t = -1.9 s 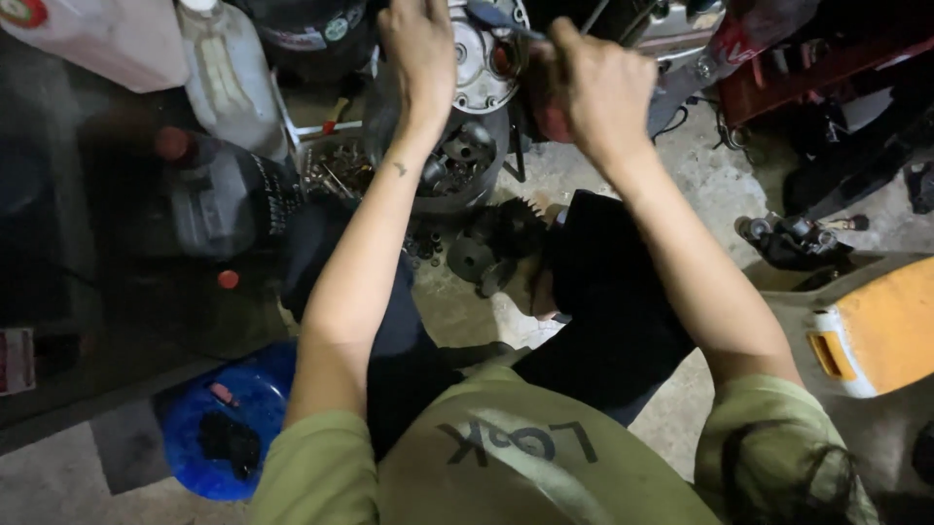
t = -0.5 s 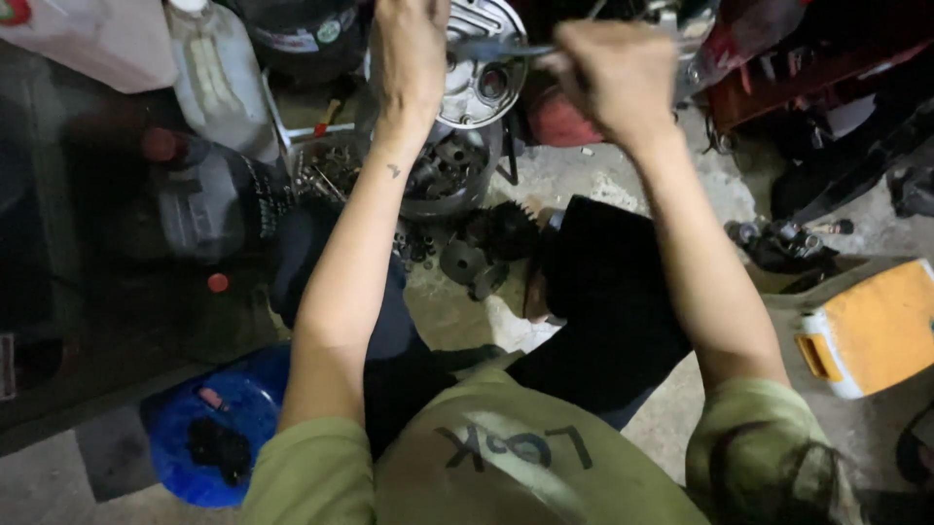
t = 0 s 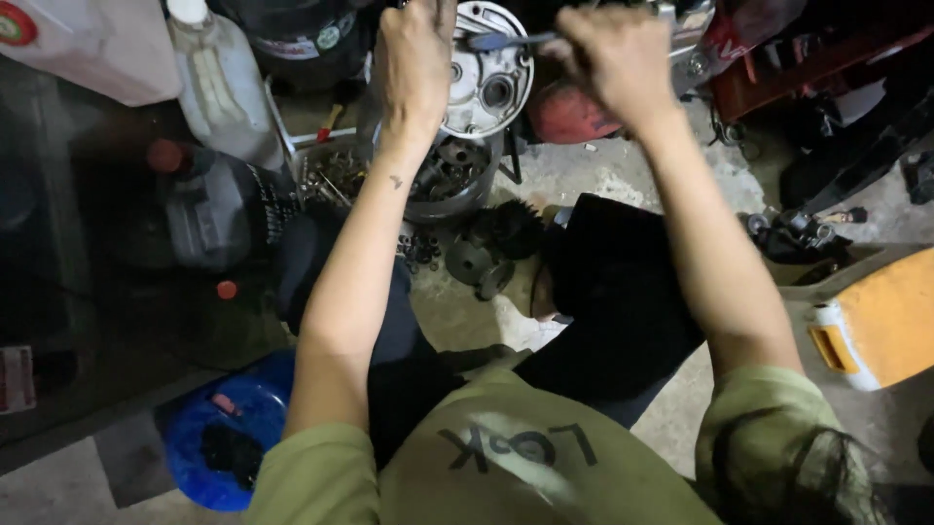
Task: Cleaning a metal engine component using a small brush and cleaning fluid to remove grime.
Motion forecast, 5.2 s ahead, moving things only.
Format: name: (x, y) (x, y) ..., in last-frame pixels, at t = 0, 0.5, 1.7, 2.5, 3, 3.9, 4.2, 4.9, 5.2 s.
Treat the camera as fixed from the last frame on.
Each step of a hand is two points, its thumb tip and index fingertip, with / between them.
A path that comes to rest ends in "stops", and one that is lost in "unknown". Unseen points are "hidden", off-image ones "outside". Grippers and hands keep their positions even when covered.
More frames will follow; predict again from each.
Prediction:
small blue brush: (528, 39) hidden (534, 29) (529, 34) (474, 97) (566, 17) (432, 75) hidden hidden
round silver engine cover: (474, 69) (477, 76) (464, 67) (457, 62) (454, 41) (482, 30) (447, 46) (445, 32) (447, 28)
left hand: outside/(435, 9) outside/(445, 40) outside/(444, 26) outside/(422, 14) outside/(406, 34) outside outside/(439, 4) outside outside

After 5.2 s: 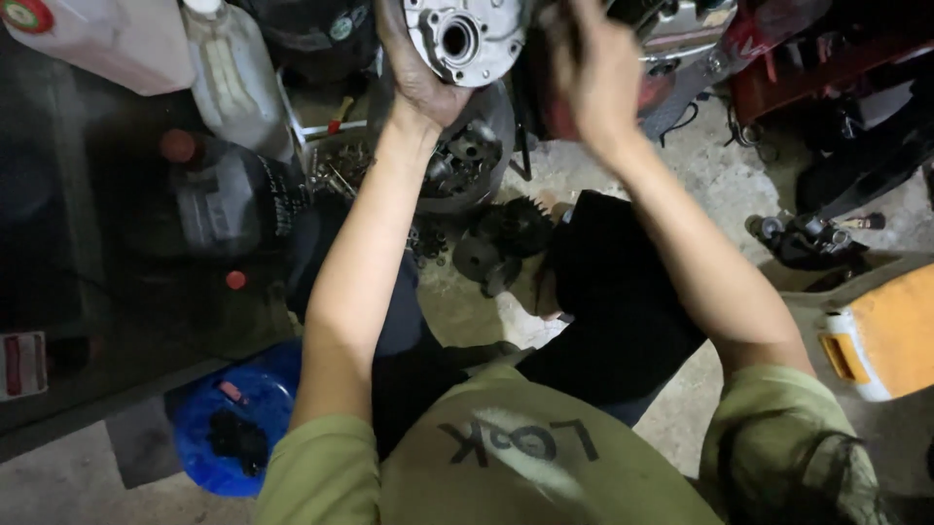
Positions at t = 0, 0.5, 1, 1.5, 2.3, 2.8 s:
small blue brush: hidden hidden (524, 60) (547, 41) (560, 27) (542, 72)
round silver engine cover: (467, 26) (490, 52) (496, 78) (499, 78) (499, 82) (504, 104)
left hand: outside outside outside/(538, 40) outside/(529, 39) (484, 5)/(542, 41) (511, 29)/(538, 78)
right hand: (553, 18)/(553, 9) (583, 16)/(579, 16) (552, 61)/(556, 68) (576, 43)/(605, 50) (582, 34)/(613, 47) (573, 64)/(621, 68)

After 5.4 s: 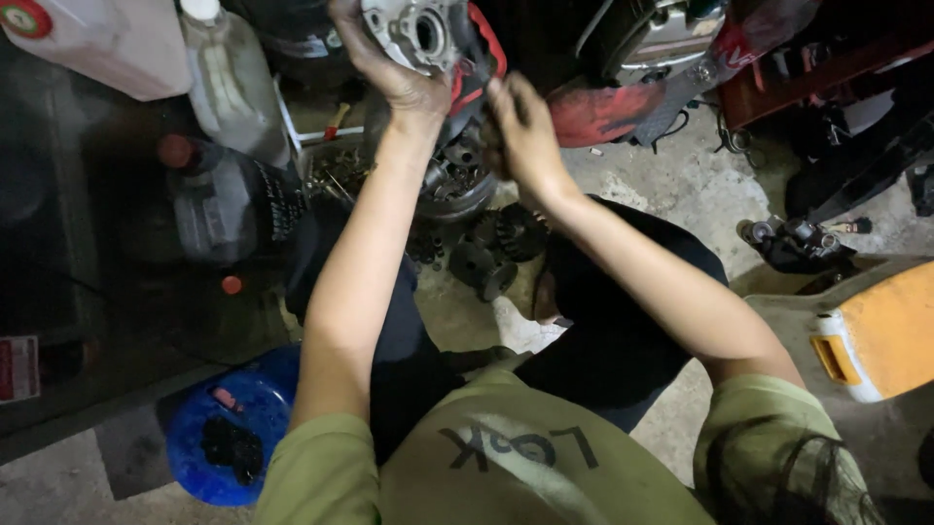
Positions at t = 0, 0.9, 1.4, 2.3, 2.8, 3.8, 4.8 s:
small blue brush: hidden (520, 26) (534, 22) (530, 32) (523, 58) (514, 48) hidden
round silver engine cover: hidden (441, 25) (459, 33) (481, 46) (494, 90) (450, 42) (498, 270)
right hand: (490, 84)/(482, 95) (526, 56)/(539, 50) (543, 53)/(565, 27) (556, 55)/(558, 43) (554, 60)/(576, 53) (545, 58)/(569, 37) unknown

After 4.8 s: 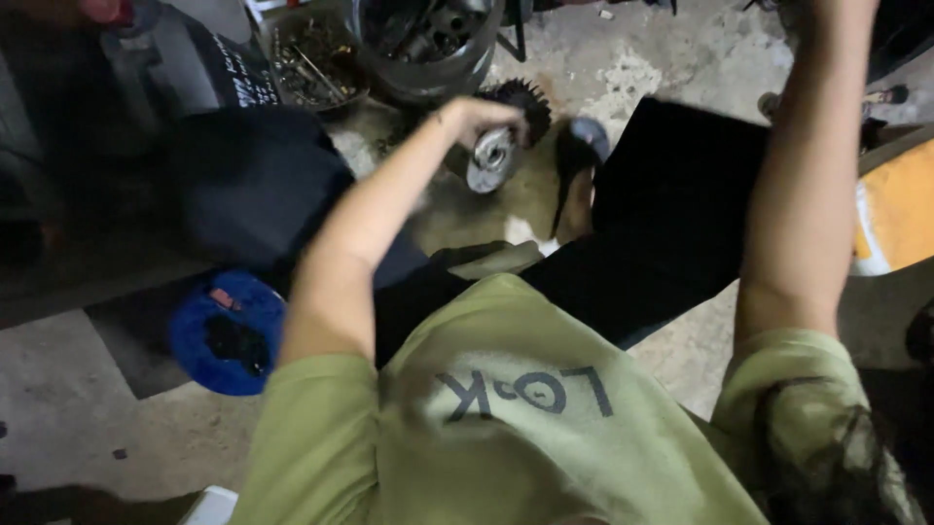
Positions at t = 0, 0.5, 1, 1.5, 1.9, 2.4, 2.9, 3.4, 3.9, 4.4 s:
round silver engine cover: (493, 157) (501, 126) (505, 77) (505, 77) (505, 77) (505, 77) (505, 77) (505, 77) hidden hidden
left hand: (528, 135)/(525, 144) (486, 138)/(479, 125) (391, 40)/(382, 13) (427, 33)/(422, 12) outside outside outside outside outside outside

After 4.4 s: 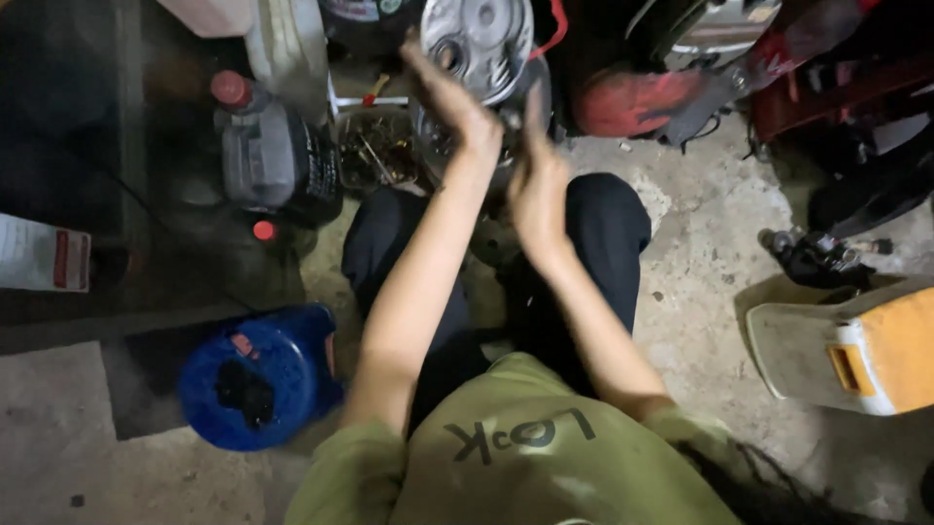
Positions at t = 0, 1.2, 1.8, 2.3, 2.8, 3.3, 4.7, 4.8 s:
small blue brush: (534, 117) (542, 39) (506, 112) (517, 73) (500, 67) (471, 120) (512, 139) (502, 135)
round silver engine cover with circular recess: (476, 41) (488, 39) (492, 48) (500, 60) (502, 65) (494, 66) (512, 80) (504, 77)
left hand: (405, 54)/(411, 31) (426, 46)/(448, 20) (420, 21)/(435, 9) (433, 31)/(459, 23) (433, 35)/(458, 41) (433, 35)/(450, 36) (448, 29)/(465, 18) (443, 32)/(476, 17)
right hand: (528, 155)/(535, 87) (546, 129)/(560, 53) (534, 196)/(524, 125) (542, 165)/(535, 86) (534, 167)/(514, 85) (506, 198)/(487, 132) (593, 188)/(528, 134) (561, 164)/(517, 128)

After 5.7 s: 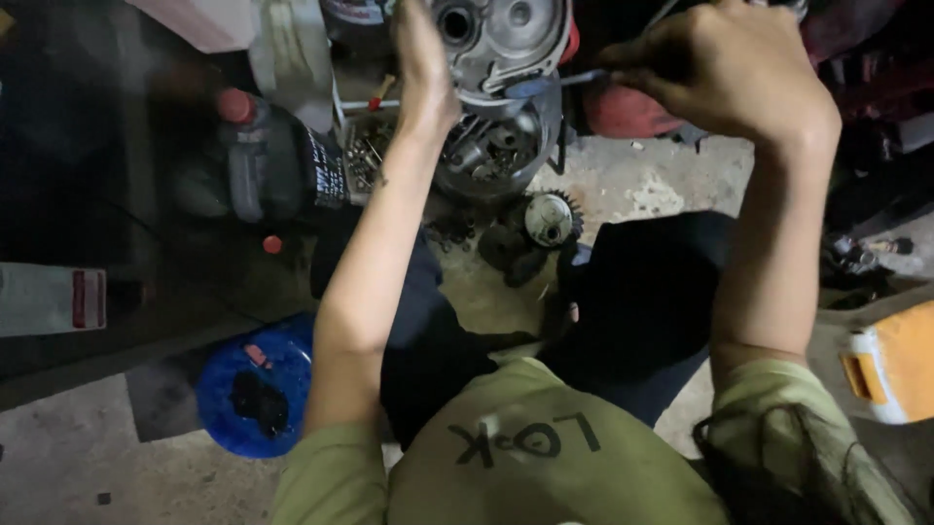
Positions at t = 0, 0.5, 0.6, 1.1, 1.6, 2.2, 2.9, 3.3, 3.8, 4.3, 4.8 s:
small blue brush: (566, 80) (634, 3) (545, 63) (594, 52) (593, 60) (594, 42) (543, 44) outside (547, 43) (541, 87) (526, 111)
round silver engine cover with circular recess: (499, 32) (469, 32) (487, 36) (539, 79) (549, 103) (548, 107) (509, 123) (508, 111) (502, 89) (488, 59) (481, 24)
left hand: outside outside (404, 4)/outside (473, 29)/(493, 25) (494, 29)/(507, 20) (498, 37)/(533, 44) (458, 56)/(477, 46) (447, 49)/(476, 47) (429, 31)/(461, 27) (406, 22)/(463, 27) outside
right hand: (622, 75)/(610, 54) (667, 9)/(660, 1) (574, 39)/(594, 42) (646, 1)/(670, 9) (660, 26)/(664, 24) outside/(684, 26) (602, 0)/(598, 19) outside (608, 4)/(615, 26) (519, 60)/(542, 89) (515, 70)/(534, 68)

